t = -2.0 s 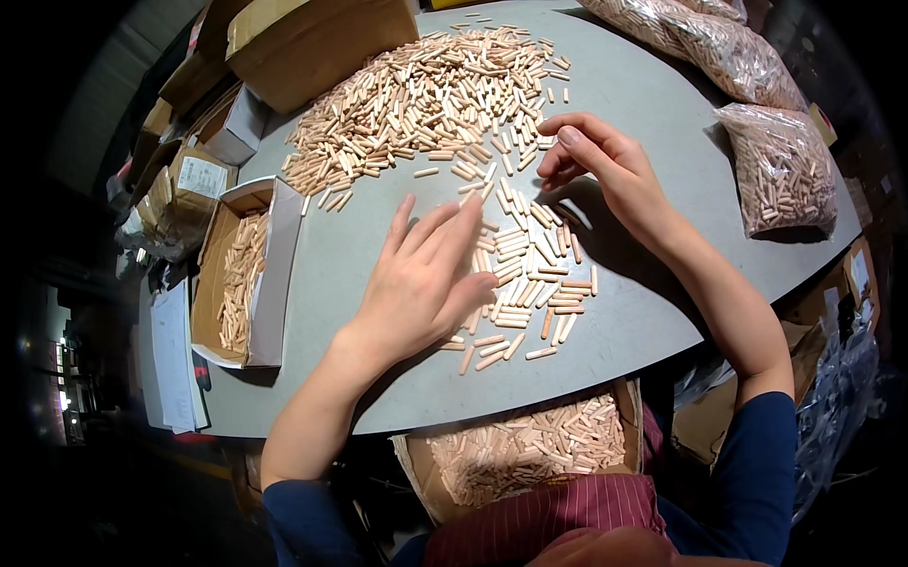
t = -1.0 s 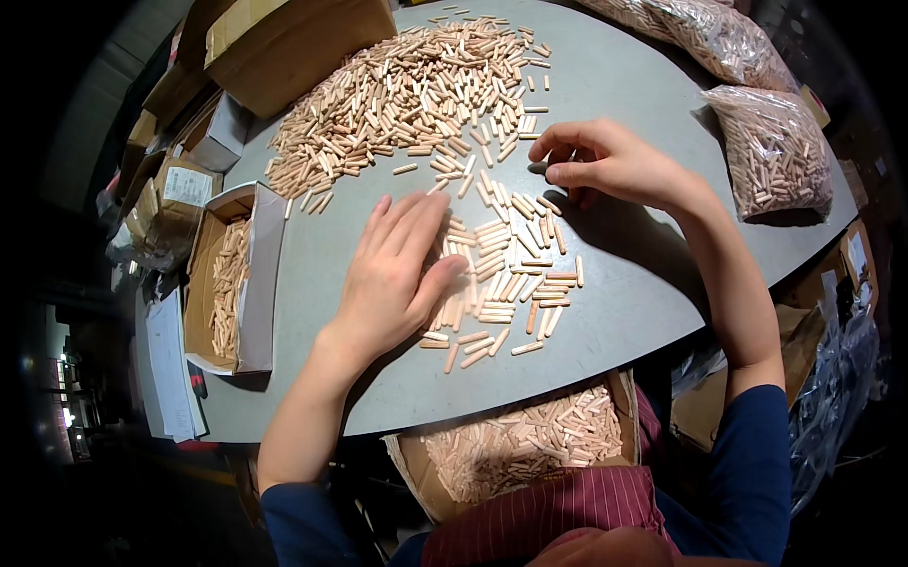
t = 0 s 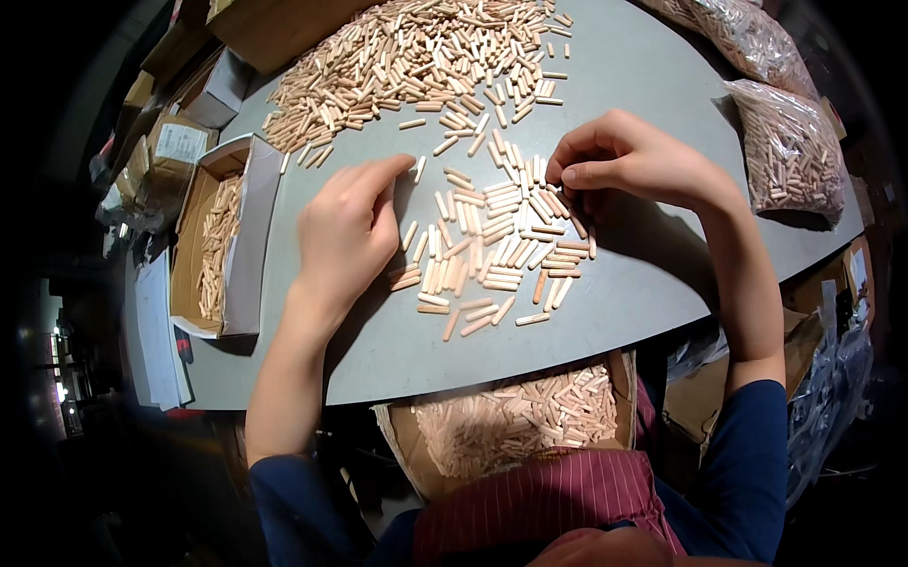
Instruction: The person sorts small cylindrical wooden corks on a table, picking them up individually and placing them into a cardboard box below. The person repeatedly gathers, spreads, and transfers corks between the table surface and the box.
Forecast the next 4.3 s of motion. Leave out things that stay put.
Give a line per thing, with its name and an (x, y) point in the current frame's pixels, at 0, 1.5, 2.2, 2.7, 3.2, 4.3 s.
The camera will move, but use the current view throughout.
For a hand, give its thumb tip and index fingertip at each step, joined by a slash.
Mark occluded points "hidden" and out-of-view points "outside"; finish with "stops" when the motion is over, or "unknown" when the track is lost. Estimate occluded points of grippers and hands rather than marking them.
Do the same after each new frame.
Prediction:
bunch of small wooden corks: (499, 241) (489, 260) (501, 259) (484, 264) (493, 264) (485, 227)
left hand: (378, 188)/(405, 161) (426, 313)/(428, 317) (434, 302)/(447, 305) (448, 396)/(477, 382) (449, 301)/(468, 302) (379, 222)/(385, 220)
right hand: (563, 181)/(555, 185) (599, 279)/(603, 289) (580, 208)/(573, 220) (591, 343)/(563, 350) (553, 255)/(537, 261) (551, 196)/(539, 195)

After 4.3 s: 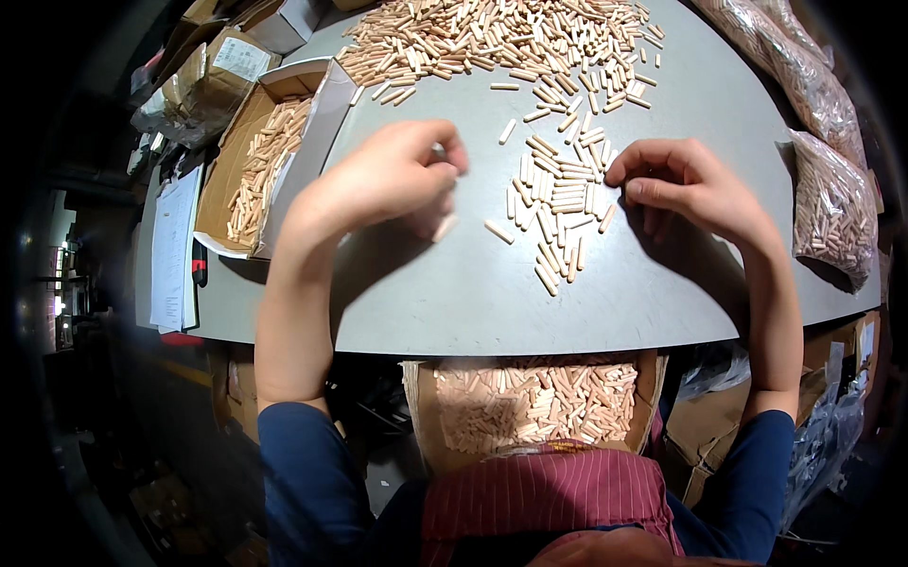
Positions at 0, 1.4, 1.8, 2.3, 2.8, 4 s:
bunch of small wooden corks: (559, 203) (567, 315) (565, 321) hidden hidden hidden
bunch of small wooden corks: hidden hidden hidden hidden (548, 98) (547, 181)
left hand: (452, 173)/(457, 173) (498, 351)/(520, 358) (543, 274)/(564, 269) (447, 88)/(442, 64) (475, 94)/(436, 36) (562, 285)/(597, 193)
right hand: (628, 190)/(614, 186) (640, 339)/(614, 342) (607, 291)/(582, 284) (656, 115)/(639, 92) (612, 100)/(629, 64) (554, 377)/(493, 290)

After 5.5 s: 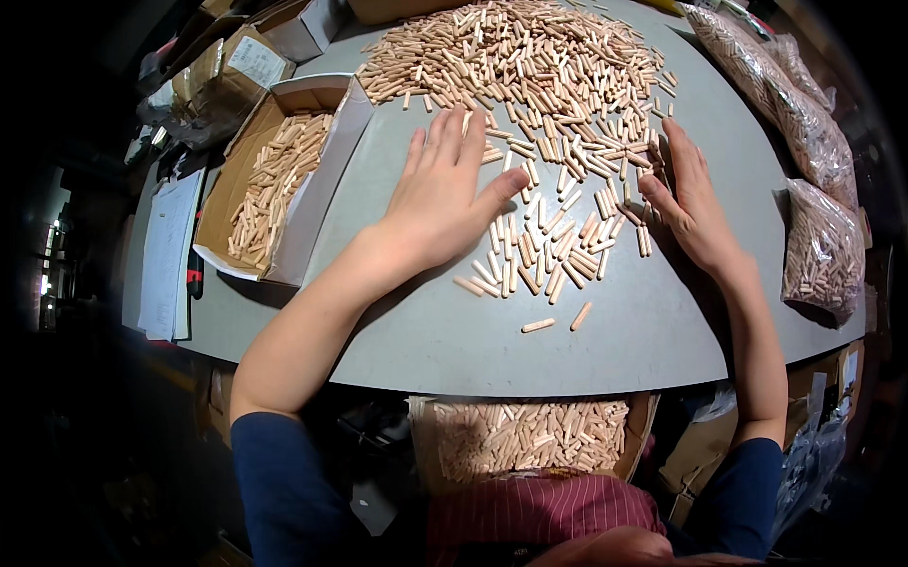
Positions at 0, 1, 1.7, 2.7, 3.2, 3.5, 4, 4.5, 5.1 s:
bunch of small wooden corks: (556, 238) (572, 235) (580, 234) (551, 247) (555, 240) (557, 241) (556, 241) (560, 237) (564, 244)
left hand: (521, 178)/(472, 109) (545, 253)/(580, 227) (551, 276)/(555, 248) (526, 183)/(529, 180) (539, 197)/(542, 193) (541, 205)/(552, 200) (484, 137)/(476, 136) (292, 109)/(281, 99) (482, 251)/(491, 226)
right hand: (641, 180)/(666, 124) (605, 229)/(615, 160) (653, 181)/(656, 140) (612, 215)/(596, 190) (621, 204)/(619, 181) (636, 194)/(640, 191) (648, 218)/(637, 198) (685, 181)/(671, 148) (661, 252)/(628, 217)

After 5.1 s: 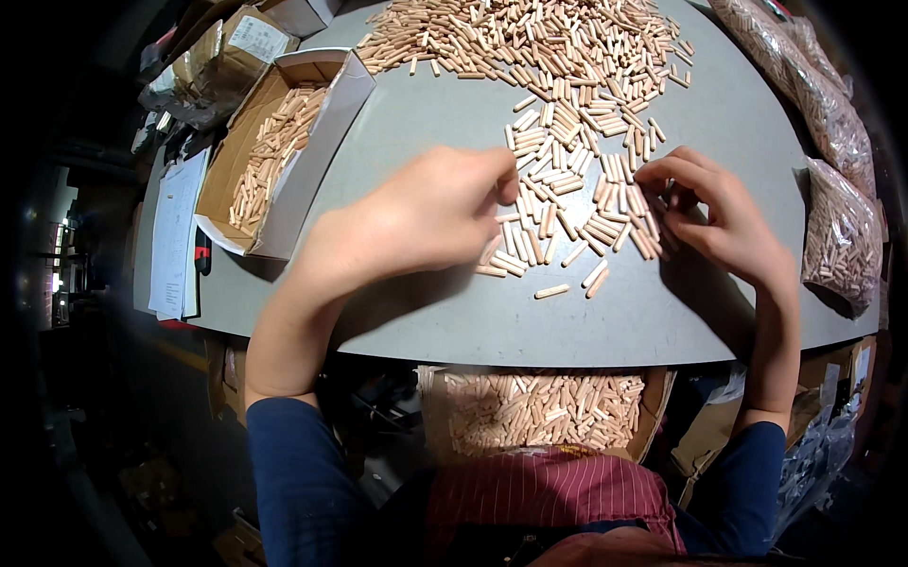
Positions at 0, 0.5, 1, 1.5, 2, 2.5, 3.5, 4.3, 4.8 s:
bunch of small wooden corks: (579, 210) (571, 249) (569, 258) (574, 260) (565, 243) (570, 257) (571, 307) stops
left hand: (492, 215)/(501, 189) (506, 246)/(504, 244) (494, 367)/(511, 362) (522, 271)/(522, 280) (515, 232)/(524, 236) (539, 226)/(561, 196) (557, 264)/(555, 264) (548, 278)/(538, 255) (286, 72)/(271, 80)
right hand: (679, 220)/(645, 182) (666, 257)/(639, 228) (669, 344)/(636, 331) (650, 252)/(629, 233) (659, 266)/(637, 239) (635, 219)/(617, 203) (635, 278)/(618, 268) (629, 244)/(613, 237) (637, 241)/(620, 227)

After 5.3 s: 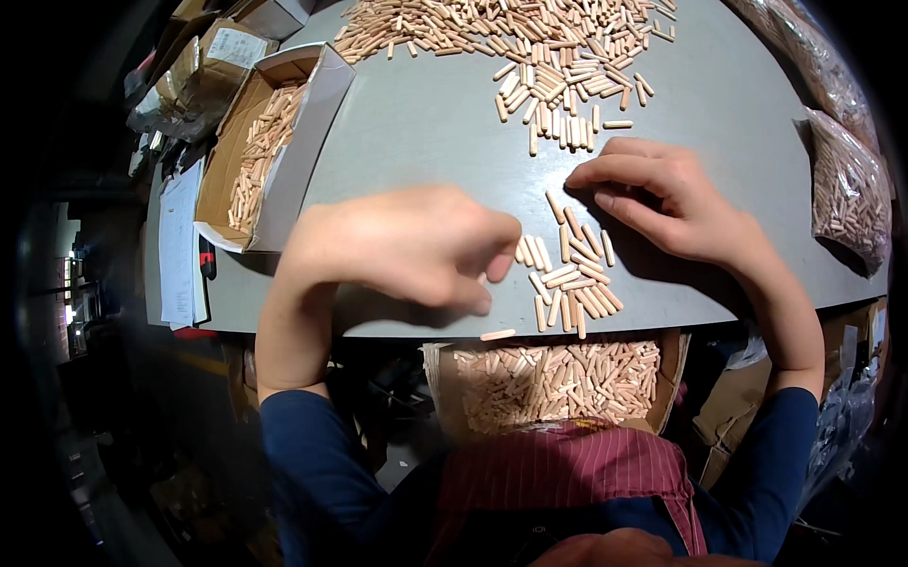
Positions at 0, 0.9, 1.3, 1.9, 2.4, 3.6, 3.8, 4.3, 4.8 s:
bunch of small wooden corks: (570, 272) (589, 341) hidden hidden hidden hidden hidden hidden hidden
bunch of small wooden corks: (559, 109) (559, 109) (559, 109) (556, 186) (582, 184) (596, 194) (597, 204) (590, 210) (584, 214)
left hand: (480, 307)/(482, 267) (542, 366)/(554, 355) (511, 109)/(495, 51) (561, 237)/(533, 103) (568, 275)/(572, 136) (576, 274)/(583, 142) (583, 268)/(585, 131) (471, 213)/(482, 226) (520, 326)/(559, 321)
right hand: (607, 202)/(584, 185) (627, 316)/(595, 309) (651, 81)/(646, 43) (591, 297)/(555, 167) (643, 134)/(629, 74) (647, 138)/(601, 107) (655, 158)/(600, 110) (701, 171)/(660, 153) (697, 246)/(655, 249)

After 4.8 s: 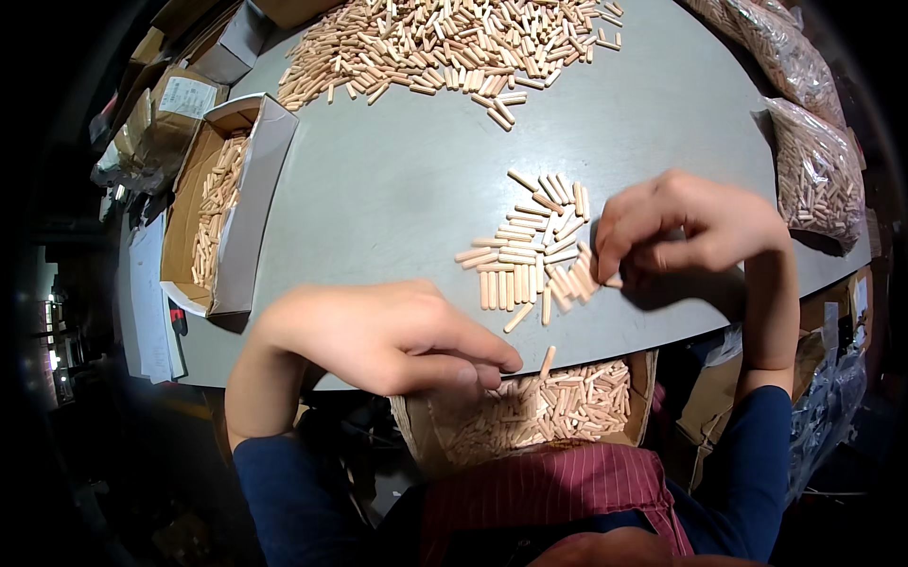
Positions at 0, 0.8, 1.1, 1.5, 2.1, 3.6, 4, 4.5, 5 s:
bunch of small wooden corks: (536, 248) (538, 257) (548, 369) (530, 215) (552, 390) hidden hidden hidden hidden
bunch of small wooden corks: hidden hidden hidden hidden hidden (479, 80) (541, 135) (538, 203) (526, 237)
left hand: (477, 370)/(518, 358) (475, 260)/(496, 246) (485, 371)/(525, 361) (460, 184)/(493, 142) (494, 400)/(524, 401) (555, 91)/(476, 40) (611, 162)/(537, 91) (461, 152)/(448, 102) (482, 190)/(471, 129)
right hand: (657, 267)/(612, 276) (618, 241)/(580, 223) (636, 352)/(588, 356) (597, 177)/(570, 152) (612, 378)/(580, 389) (597, 105)/(571, 112) (612, 82)/(587, 87) (590, 127)/(566, 106) (554, 354)/(511, 230)

